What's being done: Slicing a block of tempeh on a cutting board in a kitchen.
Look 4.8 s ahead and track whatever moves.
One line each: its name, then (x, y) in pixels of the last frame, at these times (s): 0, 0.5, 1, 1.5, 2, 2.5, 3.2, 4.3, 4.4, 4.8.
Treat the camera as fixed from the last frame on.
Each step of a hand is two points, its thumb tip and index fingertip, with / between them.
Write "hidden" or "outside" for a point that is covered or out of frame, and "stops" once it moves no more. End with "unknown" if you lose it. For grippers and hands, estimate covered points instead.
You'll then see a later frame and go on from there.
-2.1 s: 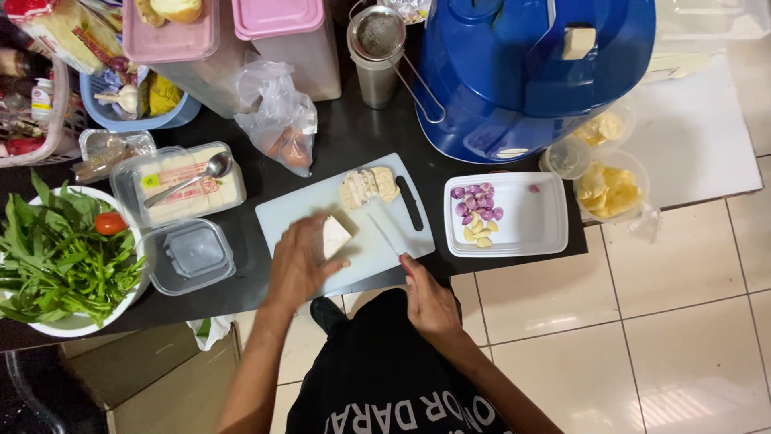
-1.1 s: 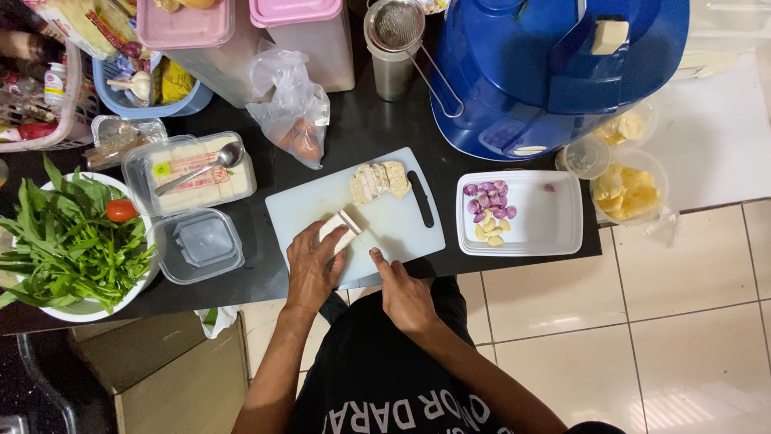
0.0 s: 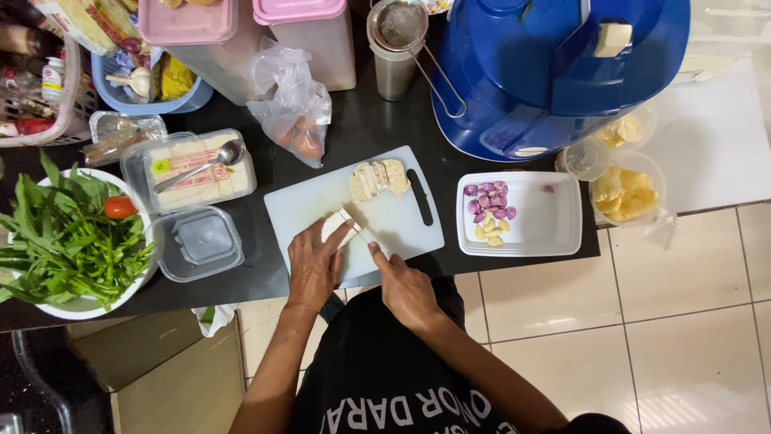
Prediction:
red-handled kitchen knife: (366, 240) (364, 237) (376, 252) (381, 247) (367, 246) (367, 246) (361, 242) (376, 251) (379, 245) (362, 246)
left hand: (340, 252)/(348, 221) (340, 252)/(353, 225) (340, 252)/(351, 223) (343, 254)/(339, 227) (342, 253)/(343, 228) (342, 252)/(342, 228) (340, 252)/(344, 227) (342, 253)/(333, 224) (342, 255)/(328, 225) (339, 253)/(334, 229)
right hand: (386, 276)/(376, 242) (384, 272)/(372, 242) (400, 290)/(391, 258) (398, 284)/(393, 249) (387, 282)/(378, 248) (386, 282)/(376, 249) (382, 280)/(370, 245) (395, 284)/(389, 254) (396, 279)/(390, 249) (380, 282)/(370, 248)

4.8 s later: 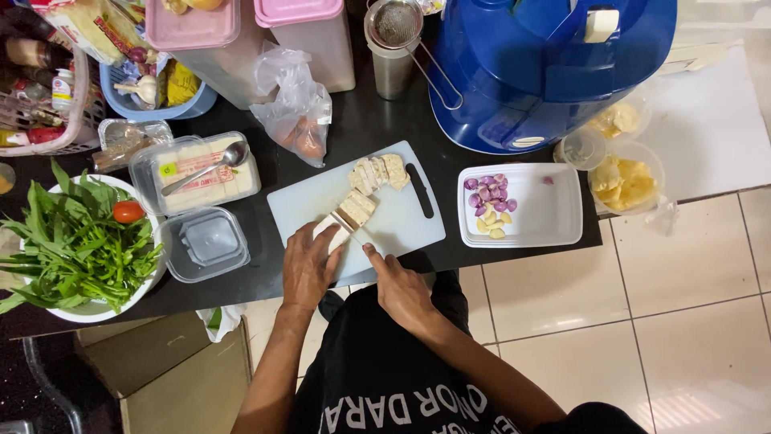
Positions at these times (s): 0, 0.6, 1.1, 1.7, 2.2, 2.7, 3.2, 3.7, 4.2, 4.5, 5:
red-handled kitchen knife: (363, 242) (362, 243) (357, 243) (355, 239) (370, 246) (359, 243) (353, 245) (353, 247) (350, 245) stops
left hand: (340, 249)/(335, 225) (339, 249)/(335, 225) (338, 249)/(336, 224) (337, 248)/(339, 223) (338, 253)/(322, 223) (330, 254)/(325, 232) (330, 253)/(327, 232) (331, 253)/(319, 232) (328, 254)/(323, 229) stops
right hand: (381, 277)/(371, 244) (380, 276)/(370, 245) (376, 277)/(364, 245) (376, 273)/(363, 240) (389, 278)/(382, 252) (381, 276)/(370, 246) (376, 279)/(361, 247) (377, 280)/(361, 248) (373, 276)/(357, 248) (373, 276)/(355, 247) (368, 274)/(352, 245)

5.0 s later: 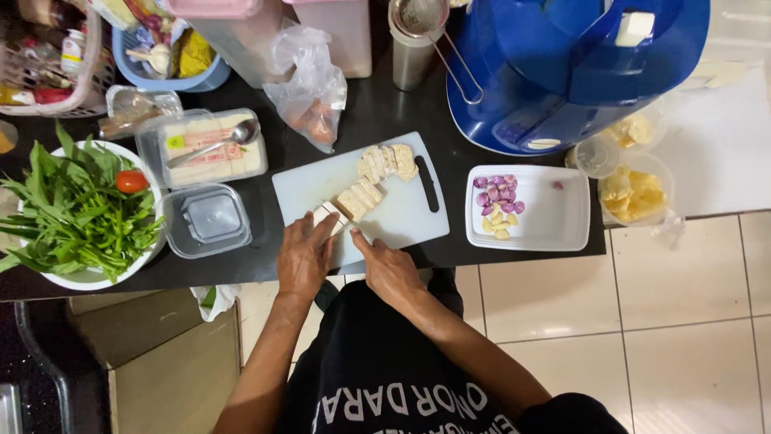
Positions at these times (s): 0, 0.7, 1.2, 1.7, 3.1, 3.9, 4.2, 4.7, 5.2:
red-handled kitchen knife: (352, 229) (363, 238) (356, 238) (355, 239) (365, 243) (352, 244) (349, 245) (347, 243) (354, 248)
left hand: (333, 238)/(335, 214) (335, 242)/(323, 210) (332, 245)/(328, 224) (332, 244)/(326, 222) (331, 249)/(319, 222) (328, 251)/(323, 231) (327, 251)/(319, 228) (327, 252)/(325, 227) (326, 253)/(325, 228)
right hand: (372, 262)/(357, 232) (387, 270)/(377, 241) (379, 271)/(365, 239) (378, 271)/(363, 240) (388, 275)/(378, 247) (378, 278)/(363, 246) (375, 276)/(359, 246) (374, 273)/(357, 244) (383, 283)/(367, 250)

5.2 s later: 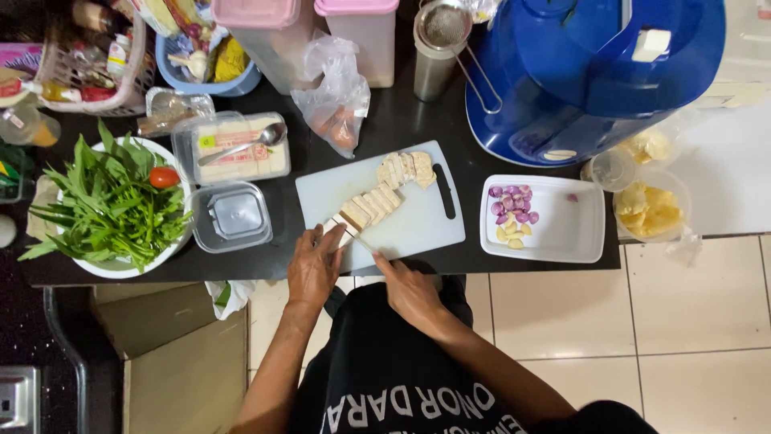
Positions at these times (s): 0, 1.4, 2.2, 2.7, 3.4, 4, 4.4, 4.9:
red-handled kitchen knife: (367, 247) (361, 248) (355, 244) (373, 254) (358, 254) (358, 254) (354, 254) (352, 251)
left hand: (340, 250)/(341, 225) (340, 251)/(331, 232) (341, 251)/(341, 229) (343, 256)/(327, 230) stops
right hand: (394, 282)/(380, 250) (383, 282)/(370, 251) (376, 273)/(361, 246) (395, 287)/(386, 258) (378, 285)/(368, 255) (379, 287)/(367, 256) (375, 284)/(362, 255) (375, 284)/(361, 252)

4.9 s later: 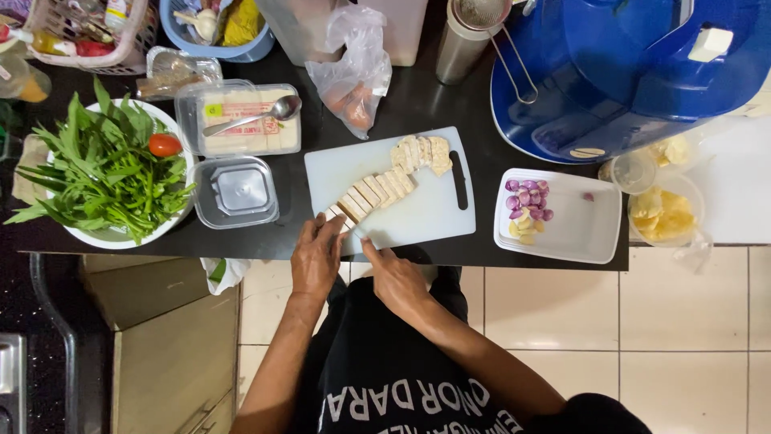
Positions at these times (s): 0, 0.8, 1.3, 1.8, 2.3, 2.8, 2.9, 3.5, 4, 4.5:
red-handled kitchen knife: (360, 236) (375, 244) (364, 246) (359, 244) (360, 243) (360, 240) (359, 238) (380, 257) (396, 191) (394, 168)
white block of tempeh: (370, 195) (365, 198) (369, 196) (367, 197) (370, 197) (370, 196) (369, 195) (368, 197) (360, 204) (355, 176)
left hand: (343, 235)/(342, 217) (338, 233)/(315, 213) (334, 227)/(326, 225) (332, 226)/(328, 229) (333, 225)/(327, 230) (332, 224)/(327, 229) (332, 224)/(326, 229) (332, 223)/(327, 225) (353, 227)/(327, 218) (346, 197)/(326, 178)
right hand: (382, 270)/(369, 237) (394, 280)/(386, 247) (383, 281)/(374, 249) (380, 279)/(367, 247) (383, 278)/(368, 245) (382, 271)/(367, 240) (383, 270)/(366, 240) (406, 291)/(400, 260) (392, 201)/(398, 201) (382, 186)/(390, 194)

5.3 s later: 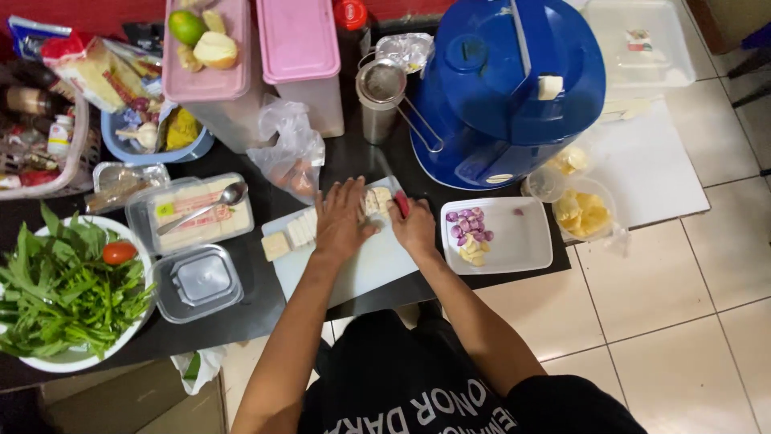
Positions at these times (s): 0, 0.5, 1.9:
red-handled kitchen knife: (396, 193) (381, 188) (360, 258)
left hand: (376, 229)/(357, 178) (371, 220)/(363, 186) (238, 339)/(212, 326)
right hand: (391, 204)/(403, 200) (382, 204)/(392, 195) (376, 264)/(374, 249)

